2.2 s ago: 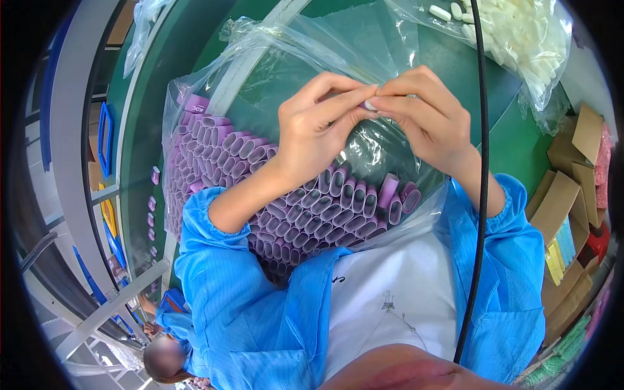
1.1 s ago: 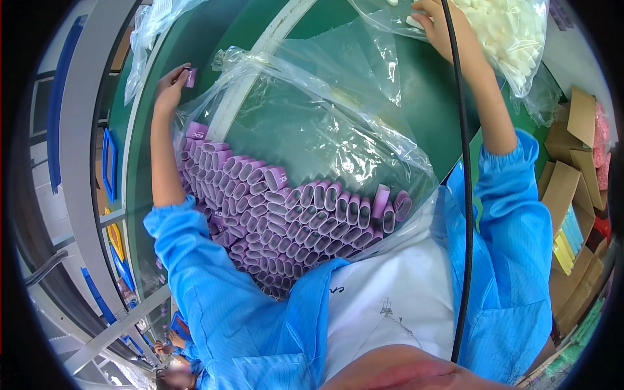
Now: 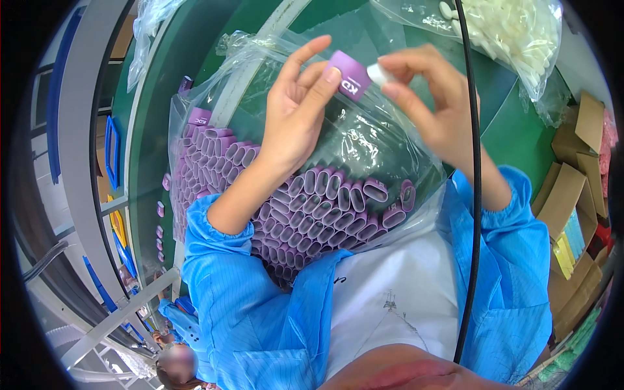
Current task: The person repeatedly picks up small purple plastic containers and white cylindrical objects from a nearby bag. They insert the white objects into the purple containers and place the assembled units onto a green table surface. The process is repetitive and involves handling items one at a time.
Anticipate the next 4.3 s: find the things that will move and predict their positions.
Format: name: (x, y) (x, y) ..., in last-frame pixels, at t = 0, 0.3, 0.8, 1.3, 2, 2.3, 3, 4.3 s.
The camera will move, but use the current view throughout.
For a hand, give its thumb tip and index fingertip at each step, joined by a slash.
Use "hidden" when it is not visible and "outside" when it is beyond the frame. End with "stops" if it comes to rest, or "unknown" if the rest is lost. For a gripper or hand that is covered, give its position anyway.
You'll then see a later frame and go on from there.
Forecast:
purple plastic sleeve: (348, 76) (353, 82) (347, 79) (223, 19) (192, 77) stops
purple plastic sleeve: (408, 195) (408, 195) (408, 195) (408, 195) (411, 195) (388, 136) (349, 108) (358, 122)
white plastic insert: hidden hidden hidden hidden hidden (409, 14) (362, 110) (372, 120)
left hand: (332, 75)/(329, 45) (359, 99)/(356, 64) (348, 90)/(355, 63) (220, 27)/(216, 18) (412, 212)/(410, 176) (375, 139)/(390, 124) (373, 123)/(368, 107) (372, 127)/(372, 115)
right hand: (385, 87)/(386, 64) (392, 90)/(389, 69) (383, 95)/(387, 81) (437, 28)/(435, 17) (442, 7)/(446, 1) (417, 26)/(420, 17) (378, 116)/(370, 108) (390, 130)/(382, 121)

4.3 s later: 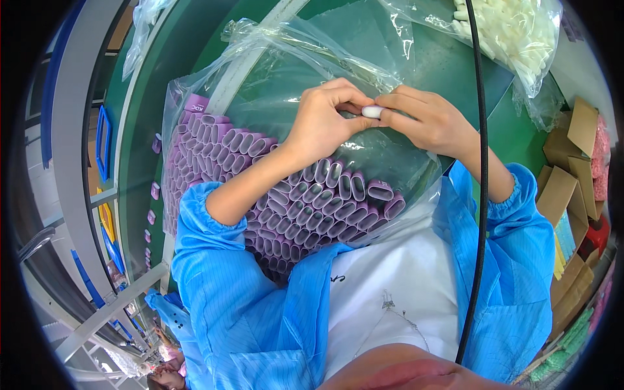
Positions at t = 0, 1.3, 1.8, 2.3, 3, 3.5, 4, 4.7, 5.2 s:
purple plastic sleeve: (363, 110) (162, 160) stops
purple plastic sleeve: (380, 190) (379, 109) (362, 73) (365, 62) (369, 67) (202, 53) (208, 62) stops
purple plastic sleeve: hidden hidden (396, 204) (396, 204) (396, 204) (396, 204) (402, 205) (358, 62) (358, 67)
white plastic insert: hidden hidden (377, 64) (370, 66) (361, 82) hidden hidden hidden hidden
left hand: (372, 120)/(372, 108) (371, 123)/(373, 106) (359, 90)/(355, 61) (350, 86)/(350, 63) (344, 95)/(350, 70) (200, 51)/(197, 51) (392, 213)/(394, 193) (337, 73)/(344, 39) (351, 82)/(352, 46)
right hand: (390, 122)/(383, 113) (401, 5)/(402, 0) (384, 77)/(384, 65) (378, 87)/(378, 72) (367, 112)/(375, 96) outside outside (390, 70)/(385, 54) (379, 88)/(385, 73)

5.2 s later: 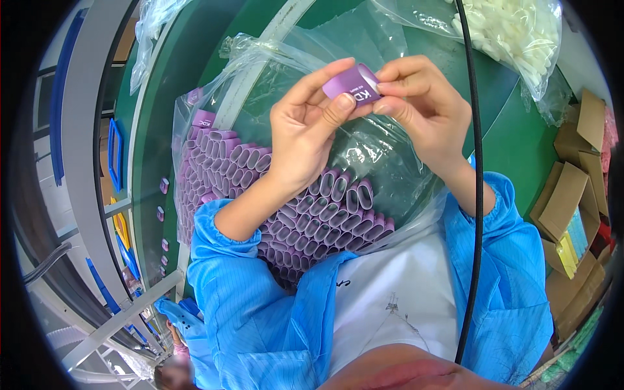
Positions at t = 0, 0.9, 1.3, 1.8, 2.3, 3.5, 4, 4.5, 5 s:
purple plastic sleeve: (351, 86) (320, 89) (324, 91) (332, 80) (333, 93) (192, 108) stops
purple plastic sleeve: hidden hidden hidden hidden hidden (367, 191) (334, 105) (343, 115) (344, 118)
white plastic insert: (370, 78) (346, 83) (351, 79) (340, 60) (350, 74) hidden hidden hidden hidden
white plastic insert: hidden hidden hidden hidden hidden hidden (377, 100) (365, 108) (361, 112)
left hand: (347, 98)/(347, 59) (308, 93)/(329, 75) (311, 90)/(333, 82) (324, 93)/(341, 95) (328, 99)/(341, 92) (334, 146)/(317, 123) (347, 126)/(336, 99) (358, 130)/(349, 103) (354, 131)/(344, 105)
right hand: (375, 103)/(381, 88) (351, 115)/(366, 99) (353, 112)/(362, 91) (354, 98)/(352, 67) (353, 111)/(365, 83) outside (383, 116)/(376, 94) (372, 116)/(367, 104) (362, 131)/(378, 122)

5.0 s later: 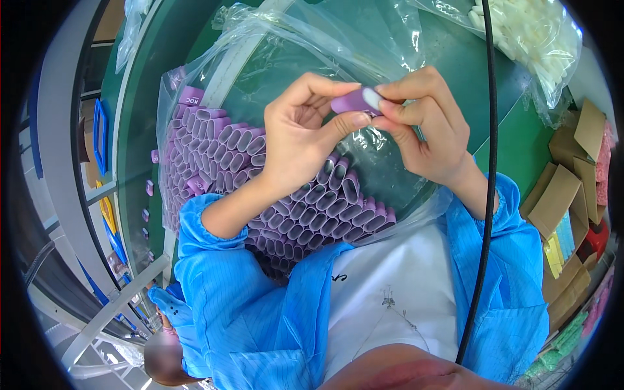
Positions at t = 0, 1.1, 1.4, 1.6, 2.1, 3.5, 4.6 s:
purple plastic sleeve: (357, 102) (202, 59) (188, 47) (132, 124) stops
purple plastic sleeve: hidden hidden hidden hidden hidden (178, 88) (114, 143)
left hand: (362, 117)/(353, 88) (260, 39)/(251, 20) (217, 30)/(205, 27) (171, 54)/(154, 48) (200, 205)/(178, 198) (207, 72)/(208, 68) (171, 78)/(172, 59)
right hand: (372, 118)/(392, 110) (368, 87)/(371, 36) (358, 62)/(347, 29) (372, 52)/(368, 35) (387, 47)/(389, 39) (243, 35)/(251, 22) (188, 65)/(188, 54)

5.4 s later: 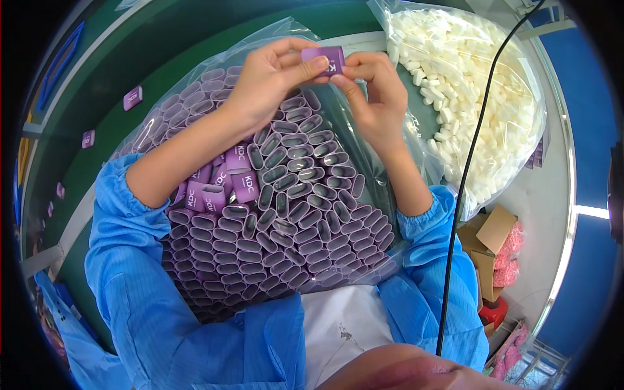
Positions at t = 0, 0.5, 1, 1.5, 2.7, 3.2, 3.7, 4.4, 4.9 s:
purple plastic sleeve: (323, 61) (226, 37) (203, 49) stops
purple plastic sleeve: hidden (312, 97) (310, 97) (333, 57) (348, 68) (304, 11) (200, 52) stops
purple plastic sleeve: hidden hidden hidden (305, 106) (305, 106) (305, 106) (305, 106) (326, 85) (323, 86)
white plastic insert: hidden (411, 65) (396, 54) (357, 62) hidden hidden hidden hidden hidden
white plastic insert: hidden hidden hidden hidden hidden hidden hidden (349, 67) (336, 80)
left hand: (322, 59)/(325, 50) (231, 21)/(219, 9) (306, 107)/(317, 97) (319, 62)/(328, 48) (331, 73)/(345, 56) (289, 12)/outside (295, 59)/(300, 44) (327, 95)/(332, 80) (333, 102)/(331, 83)
right hand: (342, 73)/(351, 71) (413, 70)/(413, 59) (390, 60)/(399, 55) (357, 72)/(358, 58) (359, 77)/(368, 69) (397, 64)/(398, 60) (412, 86)/(420, 85) (360, 78)/(365, 69) (345, 85)/(346, 77)

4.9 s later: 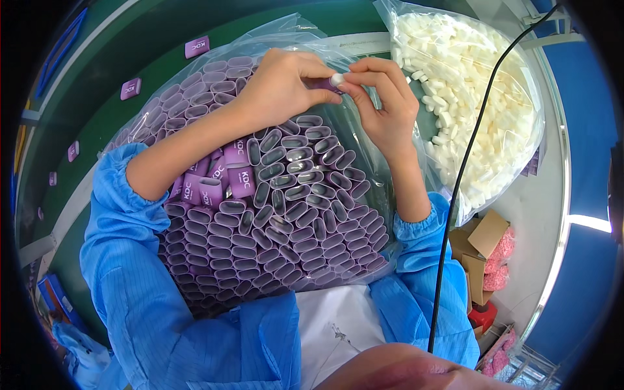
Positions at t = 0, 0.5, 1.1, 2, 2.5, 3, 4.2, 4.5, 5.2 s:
purple plastic sleeve: (325, 85) (333, 84) (332, 82) (210, 37) stops
purple plastic sleeve: hidden hidden hidden (295, 75) (331, 59) (337, 75) (336, 54) (222, 34) (205, 43)
white plastic insert: hidden hidden hidden hidden (368, 63) (356, 71) hidden hidden hidden
left hand: (333, 100)/(332, 81) (333, 98)/(338, 84) (331, 94)/(335, 82) (299, 80)/(299, 61) (330, 75)/(330, 61) (340, 82)/(345, 69) (326, 56)/(340, 45) (228, 27)/(222, 21) (270, 91)/(271, 80)
right hand: (346, 84)/(348, 77) (348, 93)/(350, 81) (338, 98)/(343, 77) (396, 79)/(401, 81) (374, 73)/(379, 65) (351, 88)/(361, 77) (401, 71)/(403, 65) (436, 96)/(440, 91) (386, 83)/(395, 78)

